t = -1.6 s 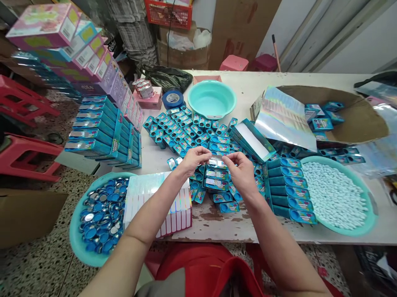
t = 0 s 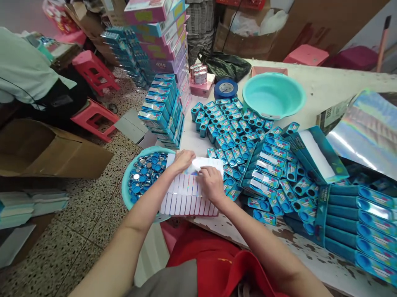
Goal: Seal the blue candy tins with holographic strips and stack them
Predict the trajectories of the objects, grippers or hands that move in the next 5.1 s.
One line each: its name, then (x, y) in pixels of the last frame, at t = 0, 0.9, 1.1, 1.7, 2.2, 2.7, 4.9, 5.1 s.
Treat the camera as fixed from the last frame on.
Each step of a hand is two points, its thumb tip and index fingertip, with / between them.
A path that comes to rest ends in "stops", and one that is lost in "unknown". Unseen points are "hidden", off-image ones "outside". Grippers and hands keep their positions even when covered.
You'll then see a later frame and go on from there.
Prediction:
sheet of holographic strips: (191, 186) (196, 184) (196, 184) (194, 188) (192, 185) (198, 182) stops
holographic strip: (196, 167) (270, 145) (269, 148) (275, 150) (275, 150) hidden hidden hidden
holographic strip: hidden hidden hidden hidden (194, 172) (260, 147) hidden hidden
left hand: (194, 156)/(194, 161) (264, 143)/(268, 138) (257, 146)/(257, 143) (188, 158)/(187, 159) (186, 154)/(186, 158) (258, 144)/(257, 145) unknown
right hand: (199, 175)/(199, 173) (278, 147)/(278, 149) (277, 146)/(290, 148) (205, 158)/(202, 150) (198, 171)/(198, 171) (267, 147)/(265, 149) (249, 139)/(252, 120) outside

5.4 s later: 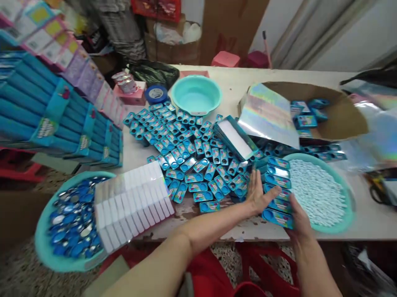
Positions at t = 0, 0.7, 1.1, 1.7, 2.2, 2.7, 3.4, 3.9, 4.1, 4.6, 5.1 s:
display tray of blue candy tins: (274, 191) (211, 173) stops
sheet of holographic strips: (133, 205) (133, 205) (137, 210) (137, 208) (134, 202) (134, 202) (141, 204) (147, 204) (145, 205) (137, 202) (137, 202)
holographic strip: hidden hidden hidden (124, 196) (184, 199) (207, 198) (207, 203) stops
holographic strip: hidden hidden hidden hidden hidden hidden hidden hidden (117, 206) (170, 189) (207, 183)
left hand: (279, 186)/(256, 170) (137, 174)/(141, 166) (119, 181)/(124, 179) (121, 178)/(126, 173) (181, 202)/(184, 203) (199, 195)/(200, 192) (128, 186)/(124, 178) (115, 193)/(119, 194) (113, 192)/(118, 192) (169, 192)/(168, 199) (198, 182)/(200, 179)
right hand: (284, 191)/(271, 186) (208, 181)/(215, 167) (126, 184)/(123, 176) (131, 191)/(133, 192) (190, 199)/(191, 200) (215, 196)/(216, 198) (194, 206)/(200, 197) (121, 198)/(115, 189) (123, 206)/(118, 203) (174, 187)/(174, 188) (215, 181)/(220, 180)

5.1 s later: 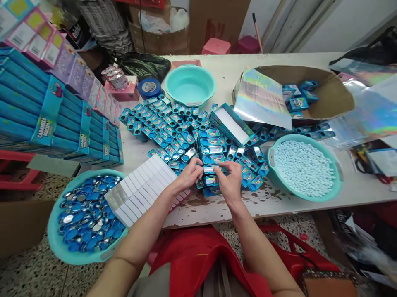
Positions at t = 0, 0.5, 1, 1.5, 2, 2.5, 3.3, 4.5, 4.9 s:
sheet of holographic strips: (146, 190) (149, 195) (156, 198) (149, 194) (149, 194) (149, 194) (157, 195) (158, 190) (151, 191)
holographic strip: hidden hidden hidden (146, 184) (208, 161) (211, 163) stops
holographic strip: hidden hidden hidden hidden hidden hidden (117, 208) (116, 202) (157, 177)
left hand: (202, 169)/(202, 166) (158, 182)/(151, 174) (115, 192)/(119, 193) (141, 181)/(143, 175) (200, 159)/(203, 155) (209, 178)/(202, 166) (112, 193)/(116, 193) (110, 186)/(116, 185) (156, 177)/(160, 180)
right hand: (217, 166)/(222, 165) (205, 170)/(211, 164) (125, 201)/(118, 193) (154, 182)/(154, 184) (215, 157)/(217, 159) (220, 157)/(224, 153) (122, 207)/(118, 202) (123, 199)/(125, 197) (161, 174)/(162, 177)

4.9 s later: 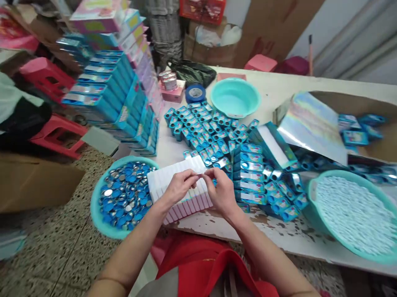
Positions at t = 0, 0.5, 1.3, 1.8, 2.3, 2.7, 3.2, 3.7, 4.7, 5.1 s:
sheet of holographic strips: (179, 189) (179, 189) (185, 192) (188, 191) (177, 192) (182, 188) (182, 188) (181, 191) (192, 232) (195, 243)
holographic strip: (201, 176) (250, 162) (253, 167) stops
holographic strip: hidden hidden hidden (154, 191) (173, 185) (238, 163) (248, 156) (254, 159) stops
left hand: (199, 176)/(200, 180) (240, 160)/(244, 157) (149, 179)/(152, 179) (149, 178)/(151, 171) (158, 171)/(157, 166) (231, 161)/(233, 161) (241, 159)/(238, 150) (154, 183)/(148, 183) (160, 231)/(149, 206) (179, 233)/(171, 216)
right hand: (205, 174)/(205, 178) (257, 161)/(256, 163) (179, 179)/(175, 174) (155, 186)/(151, 178) (180, 182)/(182, 185) (246, 161)/(244, 164) (255, 153)/(262, 150) (209, 196)/(212, 184) (226, 253)/(216, 245) (212, 226)/(211, 217)

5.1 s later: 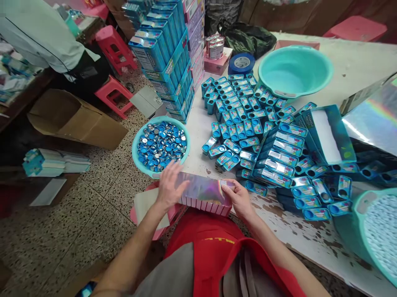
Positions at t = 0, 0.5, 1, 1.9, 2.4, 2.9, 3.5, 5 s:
sheet of holographic strips: (202, 193) (203, 195) (206, 195) (209, 187) (210, 186) (210, 185) (210, 174) (206, 159)
left hand: (191, 181)/(187, 167) (217, 183)/(213, 188) (209, 180)/(204, 186) (206, 179)/(205, 175) (206, 173)/(205, 174) (197, 171)/(202, 167) (187, 152)/(180, 161) (227, 141)/(225, 145)
right hand: (222, 184)/(222, 182) (224, 186)/(226, 180) (227, 182)/(227, 183) (215, 177)/(216, 181) (210, 174)/(211, 179) (213, 171)/(214, 178) (210, 160)/(211, 163) (236, 159)/(235, 164)

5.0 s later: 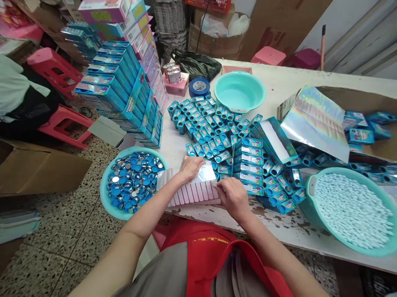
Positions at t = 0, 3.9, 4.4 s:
display tray of blue candy tins: (249, 166) hidden (49, 34)

